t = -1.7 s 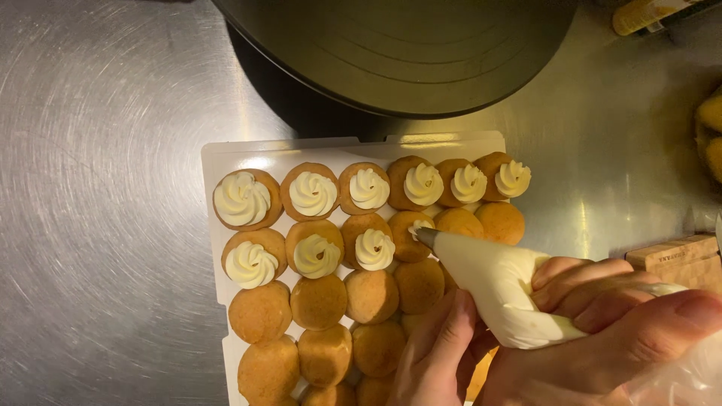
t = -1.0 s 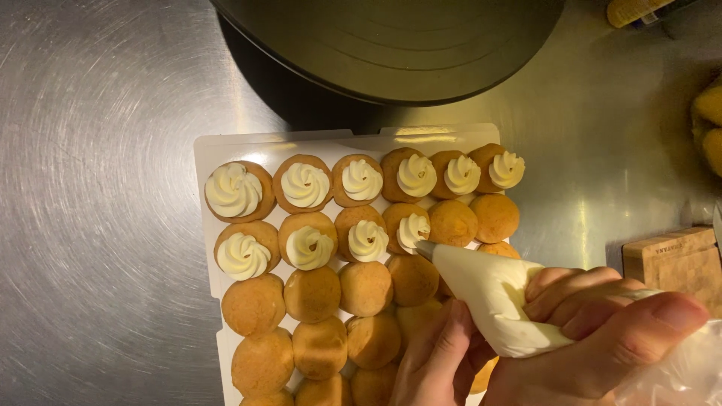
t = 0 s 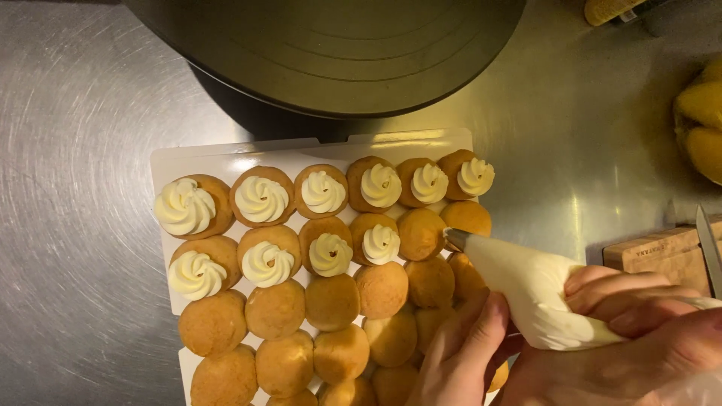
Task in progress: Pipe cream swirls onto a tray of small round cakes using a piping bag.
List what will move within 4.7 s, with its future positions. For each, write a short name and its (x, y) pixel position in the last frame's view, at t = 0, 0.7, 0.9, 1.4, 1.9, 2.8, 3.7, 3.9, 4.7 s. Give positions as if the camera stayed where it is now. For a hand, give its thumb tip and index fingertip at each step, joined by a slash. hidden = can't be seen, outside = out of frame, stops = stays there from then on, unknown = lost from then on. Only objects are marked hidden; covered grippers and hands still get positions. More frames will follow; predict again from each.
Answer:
piping bag of cream: (539, 291) (527, 281) (525, 284) (522, 297) (538, 295) (574, 286) (563, 289) (561, 293) (579, 277)
left hand: (497, 309)/(525, 291) (481, 296)/(514, 278) (479, 303)/(512, 281) (479, 315)/(511, 289) (493, 310)/(532, 291) (531, 299)/(568, 288) (518, 307)/(552, 284) (517, 311)/(550, 287) (533, 293)/(563, 275)
right hand: (564, 279)/(641, 301) (720, 312)/(619, 314) (720, 323)/(610, 325) (717, 335)/(608, 334) outside/(626, 333) outside/(648, 320) outside/(655, 328) outside/(650, 331) outside/(680, 298)

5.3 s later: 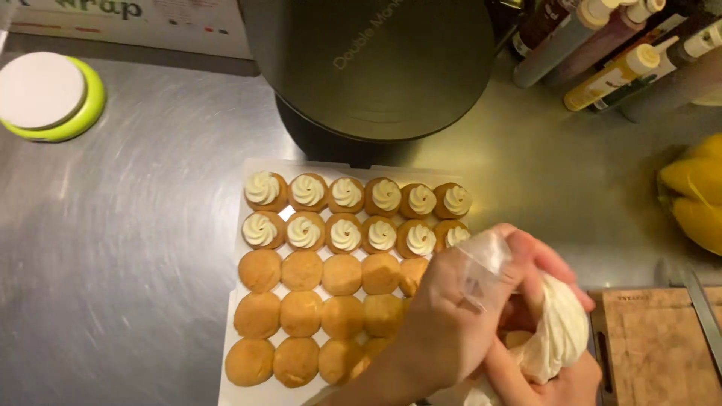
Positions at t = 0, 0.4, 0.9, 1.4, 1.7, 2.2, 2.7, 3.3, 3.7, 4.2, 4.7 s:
piping bag of cream: (555, 327) (352, 358) (292, 353) (321, 309) (317, 306) (316, 301) (305, 306) (315, 316) (318, 312) (343, 302) (350, 304)
left hand: (521, 246)/(541, 299) (369, 225)/(379, 201) outside (302, 312)/(350, 308) (298, 309)/(348, 318) (300, 308)/(347, 314) (291, 311)/(340, 319) (299, 324)/(345, 323) (305, 317)/(353, 317) (302, 303)/(351, 308) (326, 311)/(370, 309)
right hand: (469, 358)/(484, 316) outside (305, 353)/(312, 344) (309, 317)/(307, 308) (321, 304)/(316, 305) (303, 300)/(305, 302) (291, 301)/(293, 311) (310, 305)/(308, 324) (314, 310)/(309, 314) (355, 322)/(359, 313) (376, 309)/(365, 296)

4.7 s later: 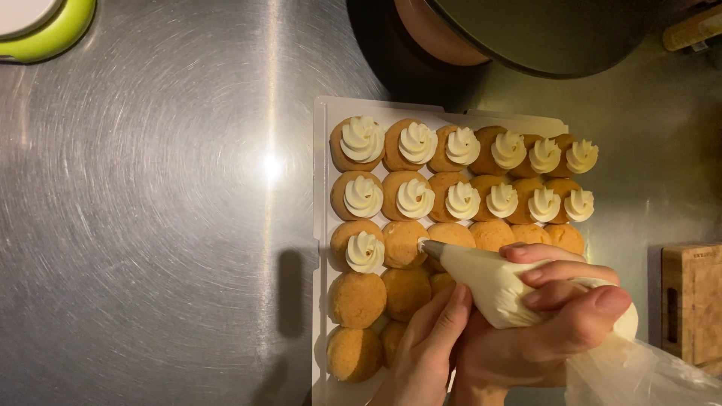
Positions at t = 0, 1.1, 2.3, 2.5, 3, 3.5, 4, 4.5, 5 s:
piping bag of cream: (508, 288) (492, 300) (556, 295) (537, 295) (531, 291) (519, 302) (529, 305) (559, 291) (574, 296)
left hand: (463, 293)/(493, 285) (448, 311)/(474, 299) (507, 300)/(525, 284) (488, 299)/(504, 295) (480, 299)/(490, 297) (472, 313)/(482, 307) (484, 312)/(498, 307) (511, 296)/(525, 274) (532, 302)/(553, 296)
right hand: (625, 310)/(550, 284) (650, 360)/(566, 338) (694, 315)/(626, 299) (657, 296)/(593, 281) (648, 287)/(583, 284) (647, 307)/(582, 312) (618, 293)/(597, 319) (691, 316)/(629, 320) outside/(640, 308)

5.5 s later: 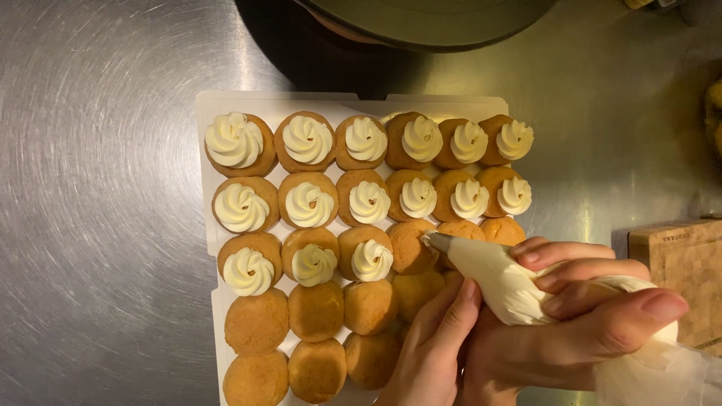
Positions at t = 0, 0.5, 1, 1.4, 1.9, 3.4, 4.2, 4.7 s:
piping bag of cream: (514, 284) (498, 299) (508, 304) (522, 291) (592, 299) (545, 295) (586, 281) (598, 278)
left hand: (472, 291)/(506, 279) (457, 309)/(483, 288) (469, 313)/(504, 294) (483, 298)/(515, 280) (536, 311)/(549, 285) (503, 303)/(530, 279) (541, 290)/(556, 260) (558, 287)/(577, 273)
right hand: (674, 319)/(585, 297) (654, 337)/(565, 314) (659, 342)/(565, 318) (693, 338)/(590, 318) (623, 298)/(676, 319) (679, 338)/(653, 317) (637, 286)/(694, 305) outside/(669, 302)

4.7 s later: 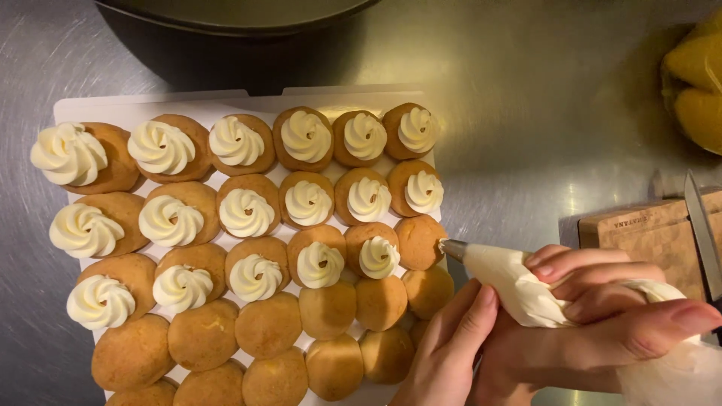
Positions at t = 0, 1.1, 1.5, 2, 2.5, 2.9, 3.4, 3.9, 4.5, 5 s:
piping bag of cream: (525, 286) (503, 293) (508, 295) (524, 283) (430, 390) outside outside outside outside outside
left hand: (488, 297)/(518, 278) (472, 307)/(506, 286) (476, 308)/(506, 284) (485, 294)/(517, 267) outside/(403, 326) outside/(274, 393) outside/(258, 376) outside/(232, 378) outside/(239, 396) outside
right hand: (696, 344)/(593, 312) (672, 346)/(573, 316) (669, 341)/(574, 301) (705, 347)/(647, 310) (606, 401)/outside outside outside outside outside outside

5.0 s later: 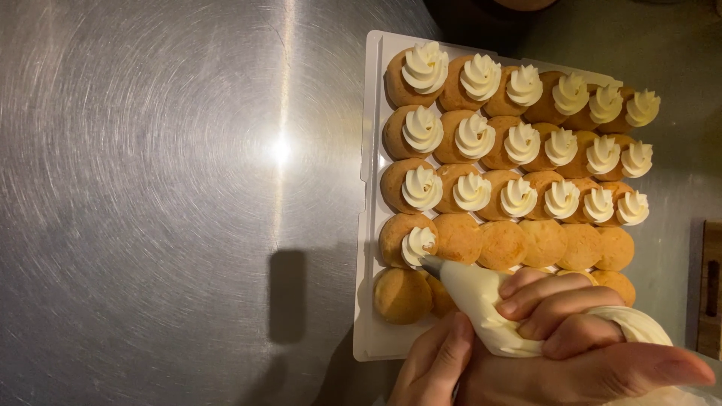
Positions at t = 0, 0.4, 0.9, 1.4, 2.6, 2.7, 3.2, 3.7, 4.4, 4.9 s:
piping bag of cream: (494, 308) (506, 304) (577, 320) (533, 303) (514, 313) (513, 313) (527, 309) (571, 320) (557, 305) (550, 311)
left hand: (464, 330)/(501, 317) (473, 323)/(500, 312) (514, 339)/(531, 297) (493, 311)/(518, 304) (476, 328)/(500, 308) (475, 330)/(497, 310) (486, 325)/(504, 312) (535, 340)/(548, 296) (509, 315)/(518, 312) (503, 322)/(525, 310)
right hand: (612, 353)/(576, 338) (620, 332)/(600, 343) outside/(679, 359) outside/(605, 363) (708, 380)/(598, 369) outside/(597, 376) outside/(608, 375) outside/(668, 363) outside/(632, 362) outside/(634, 376)

